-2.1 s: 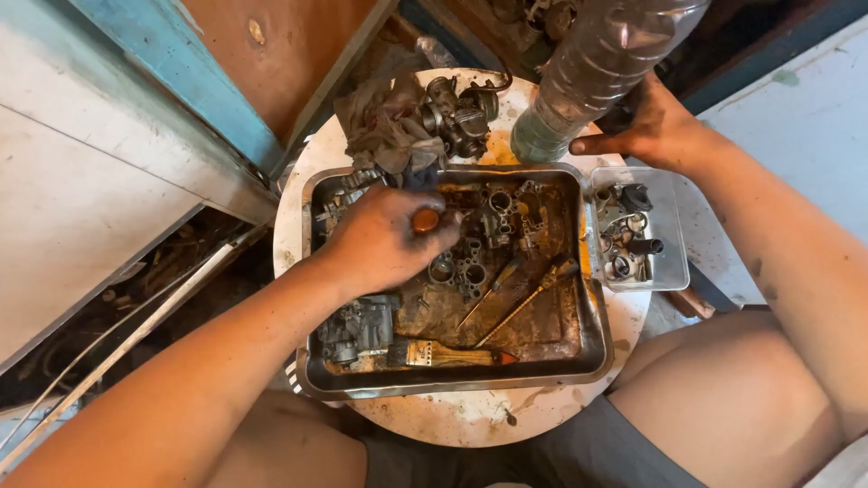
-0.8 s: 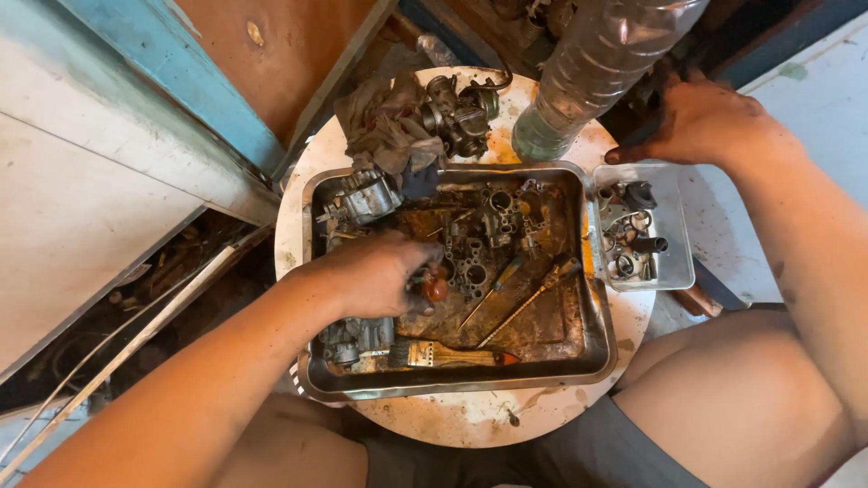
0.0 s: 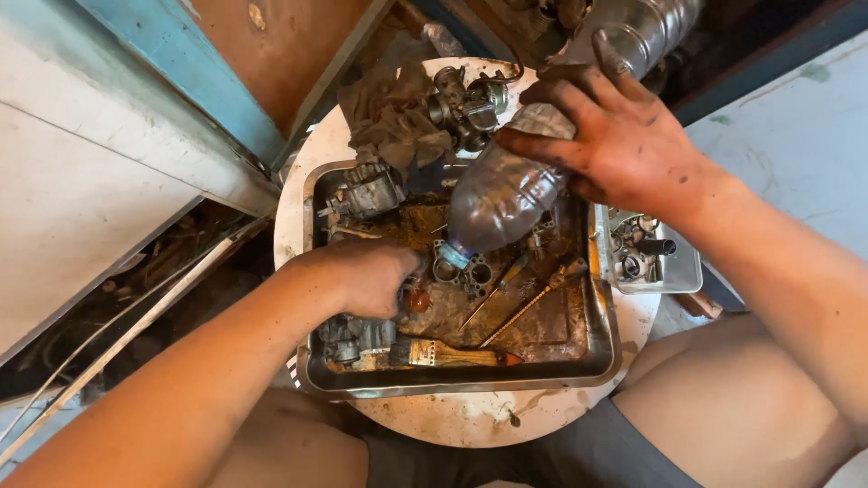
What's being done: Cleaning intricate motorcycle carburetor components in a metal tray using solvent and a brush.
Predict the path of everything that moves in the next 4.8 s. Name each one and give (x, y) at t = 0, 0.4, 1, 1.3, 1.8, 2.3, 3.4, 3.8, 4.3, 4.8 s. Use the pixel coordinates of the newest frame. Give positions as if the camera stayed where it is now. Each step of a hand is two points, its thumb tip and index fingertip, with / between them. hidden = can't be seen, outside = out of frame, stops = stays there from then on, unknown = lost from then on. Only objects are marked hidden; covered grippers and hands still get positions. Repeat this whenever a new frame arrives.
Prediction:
clear plastic bottle: (563, 129) (553, 114) (551, 112) (548, 118) (563, 107) (603, 41) (598, 67) stops
green-handled screwdriver: (500, 283) (500, 283) (500, 283) (500, 283) (500, 283) (500, 283) (500, 283) (500, 283) (532, 281) (484, 225)
left hand: (382, 312)/(407, 284) (382, 306)/(420, 261) (389, 310)/(419, 264) (389, 310)/(417, 269) (387, 310)/(420, 260) (387, 310)/(419, 257) (402, 320)/(403, 283) (403, 330)/(398, 288) (396, 320)/(399, 284) (395, 320)/(401, 279)
right hand: (580, 182)/(500, 134) (550, 116)/(481, 133) (533, 121)/(479, 132) (547, 126)/(479, 141) (578, 126)/(499, 110) (566, 104)/outside (538, 283)/(536, 260) (519, 268)/(514, 275) (538, 315)/(512, 290) (482, 241)/(464, 228)

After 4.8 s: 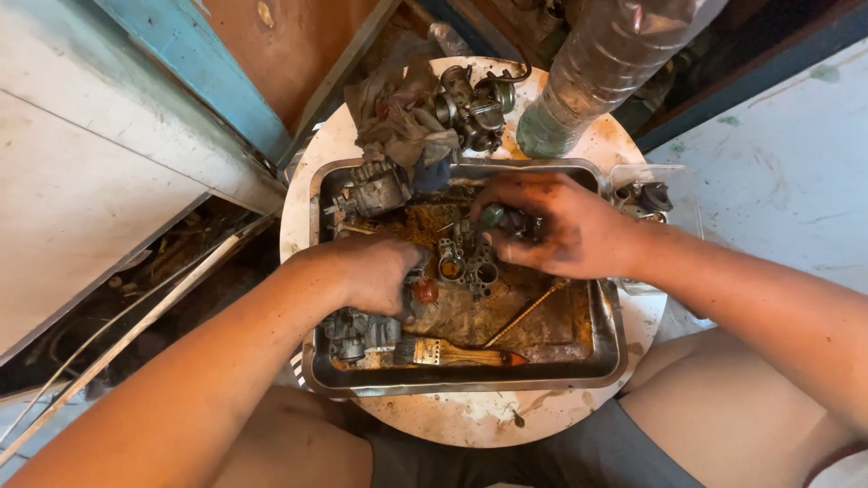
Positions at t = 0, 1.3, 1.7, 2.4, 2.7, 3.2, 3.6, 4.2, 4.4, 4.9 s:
orange-handled stubby screwdriver: (426, 290) (420, 280) (419, 279) (430, 300) (449, 315) hidden hidden hidden (418, 328) (418, 328)
green-handled screwdriver: (491, 221) (465, 231) (465, 225) (477, 248) (491, 243) (512, 199) (457, 246) (443, 254) (443, 253) (486, 256)
twin-bore carburetor body: (468, 266) (468, 266) (468, 266) (468, 266) (468, 266) (468, 266) (468, 263) (463, 266) (466, 266) (481, 241)
left hand: (400, 317)/(406, 276) (385, 295)/(403, 281) (385, 292)/(406, 276) (406, 319)/(420, 298) (424, 336)/(437, 316) (436, 351)/(446, 336) (429, 355)/(449, 338) (416, 333)/(439, 303) (424, 338)/(425, 307) (423, 323)/(417, 295)
right hand: (488, 238)/(471, 224) (466, 249)/(447, 233) (468, 242)/(451, 229) (484, 268)/(462, 250) (507, 258)/(478, 246) (537, 199)/(522, 193) (511, 291)/(472, 222) (495, 307)/(466, 221) (488, 319)/(461, 221) (510, 278)/(483, 200)

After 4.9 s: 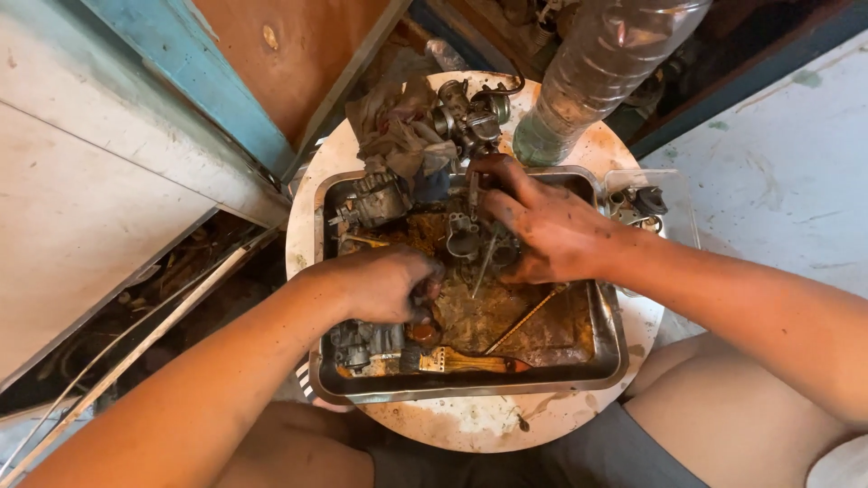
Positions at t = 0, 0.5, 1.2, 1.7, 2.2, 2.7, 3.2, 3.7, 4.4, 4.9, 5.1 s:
green-handled screwdriver: (487, 258) (492, 217) (505, 234) (514, 246) (529, 244) (523, 251) (530, 262) (538, 273) (543, 273) (569, 243) (571, 239)
twin-bore carburetor body: (481, 244) (496, 248) (495, 234) (492, 203) (503, 177) (491, 191) (489, 205) (487, 211) (489, 212) (498, 211) (503, 206)
left hand: (428, 324)/(421, 298) (437, 313)/(423, 294) (431, 299)/(424, 278) (467, 293)/(461, 264) (463, 231)/(495, 219) (448, 260)/(494, 234) (464, 222)/(492, 233) (453, 246)/(477, 256) (446, 249)/(456, 268) (439, 252)/(436, 262) (454, 259)/(485, 239)
right hand: (511, 279)/(482, 204) (530, 299)/(495, 201) (519, 300)/(509, 185) (529, 251)/(523, 190) (558, 191)/(527, 187) (557, 189)/(513, 207) (517, 185)/(518, 224) (509, 206)/(514, 233) (509, 222)/(524, 231) (533, 249)/(521, 222) (541, 247)/(526, 217)

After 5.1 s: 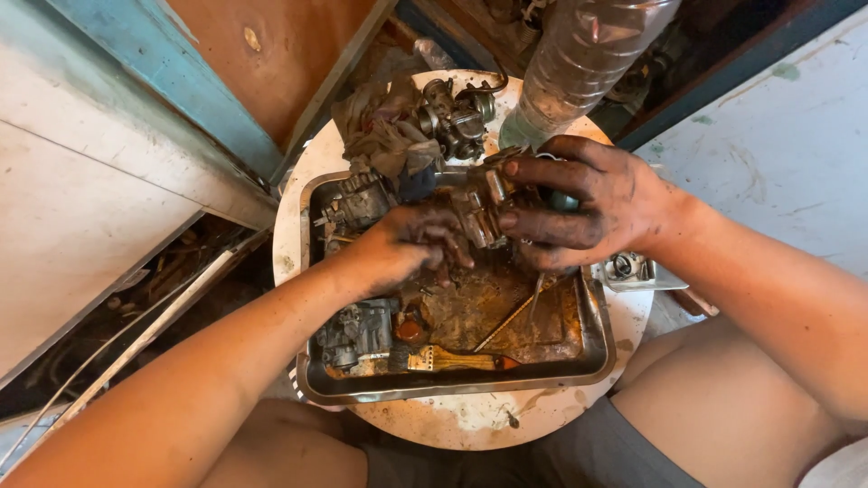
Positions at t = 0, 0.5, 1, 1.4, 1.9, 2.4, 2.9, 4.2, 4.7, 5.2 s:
orange-handled stubby screwdriver: (407, 328) (407, 328) (407, 328) (407, 328) (407, 328) (407, 328) (407, 328) (407, 328) (420, 307) (437, 279)
green-handled screwdriver: (549, 241) (511, 262) (510, 251) (519, 257) (539, 259) (524, 255) (470, 322) hidden (499, 205) (503, 200)
twin-bore carburetor body: (486, 209) (468, 193) (474, 174) (484, 173) (499, 172) (488, 229) (468, 303) (479, 289) stops
left hand: (440, 262)/(470, 241) (475, 230)/(474, 229) (465, 268)/(481, 239) (451, 266)/(468, 237) (453, 257)/(474, 234) (438, 280)/(451, 191) (407, 300)/(415, 275) (435, 287)/(441, 275) (414, 337)/(420, 313) (413, 339)/(424, 320)
right hand: (521, 249)/(504, 220) (493, 218)/(500, 222) (487, 205)/(499, 207) (506, 206)/(510, 213) (529, 189)/(528, 210) (528, 274)/(505, 202) (502, 336)/(463, 273) (522, 238)/(516, 190) (509, 226)/(500, 197) (510, 219)/(505, 192)

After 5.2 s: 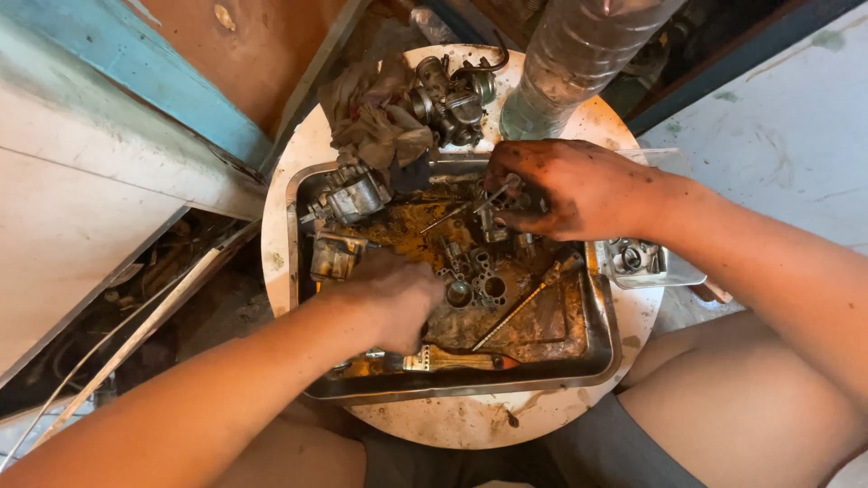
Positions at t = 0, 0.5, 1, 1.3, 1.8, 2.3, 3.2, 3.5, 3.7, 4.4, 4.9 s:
orange-handled stubby screwdriver: (423, 286) (443, 248) (476, 258) (483, 252) (472, 244) (426, 194) hidden hidden hidden hidden hidden
green-handled screwdriver: (495, 195) (524, 142) (569, 179) (585, 174) (579, 156) (554, 162) (479, 233) (452, 286) (441, 298) (434, 305) (452, 265)
small round metal carburetor cap: hidden (460, 197) (461, 195) (460, 182) (456, 178) (471, 210) (466, 259) (459, 281) (454, 287) stops
left hand: (402, 342)/(414, 321) (459, 276)/(449, 216) (491, 279)/(454, 248) (499, 257)/(458, 254) (483, 258)/(446, 239) (441, 211)/(400, 203) (404, 259)/(415, 225) (399, 259)/(407, 221) (400, 250)/(402, 216) (396, 255)/(399, 214) (392, 257)/(390, 224)
right hand: (503, 216)/(498, 186) (492, 237)/(459, 171) (481, 244)/(511, 219) (495, 202)/(534, 214) (519, 241)/(548, 200) (475, 235)/(527, 203) (488, 277)/(459, 256) (499, 284)/(429, 264) (500, 296)/(434, 269) (484, 296)/(431, 264) (468, 283)/(418, 251)

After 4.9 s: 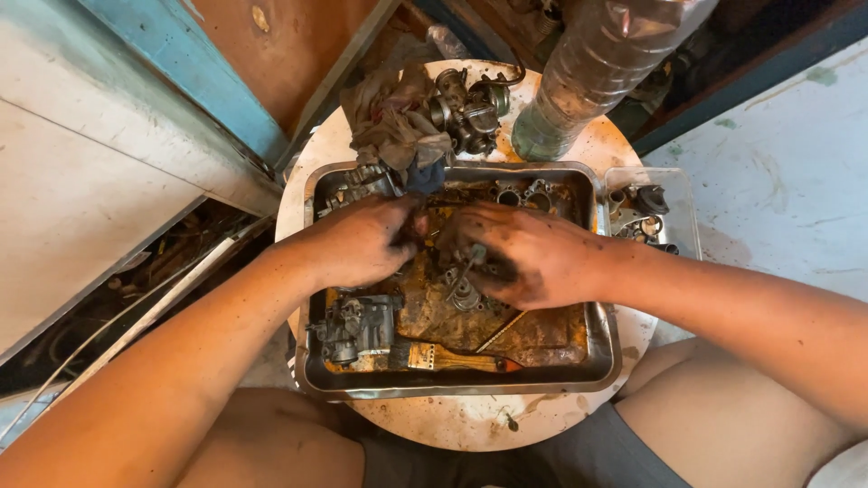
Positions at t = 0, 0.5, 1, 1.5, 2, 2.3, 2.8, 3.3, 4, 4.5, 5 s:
green-handled screwdriver: (473, 258) (504, 207) (516, 200) (518, 201) (533, 186) (540, 183) (536, 190) (513, 212) (429, 207) (399, 203) (416, 237)
twin-bore carburetor body: (471, 290) (471, 290) (471, 290) (471, 290) (471, 290) (488, 288) (479, 305) (455, 320) stops
twin-bore carburetor body: (523, 198) (523, 198) (523, 198) (523, 198) (523, 198) (523, 198) (523, 198) (523, 198) (529, 203) (525, 202) (507, 217)
small round metal carburetor cap: (462, 289) (462, 289) (462, 289) (462, 289) (462, 289) (471, 293) (453, 308) (437, 322) stops
left hand: (411, 250)/(410, 220) (448, 311)/(479, 262) (408, 301)/(412, 286) (411, 293)/(412, 295) (418, 300)/(443, 247) (459, 338)/(481, 255) (449, 336)/(478, 298) (450, 250)/(443, 199) (399, 232)/(398, 208) (373, 233)/(361, 217) (391, 257)/(386, 252)
right hand: (487, 276)/(442, 242) (489, 241)/(480, 222) (497, 230)/(496, 222) (500, 233)/(502, 222) (532, 227)/(542, 205) (544, 232)/(556, 213) (535, 231)/(549, 217) (525, 255)/(526, 246) (487, 241)/(477, 228) (470, 244)/(463, 222) (496, 233)/(473, 215)

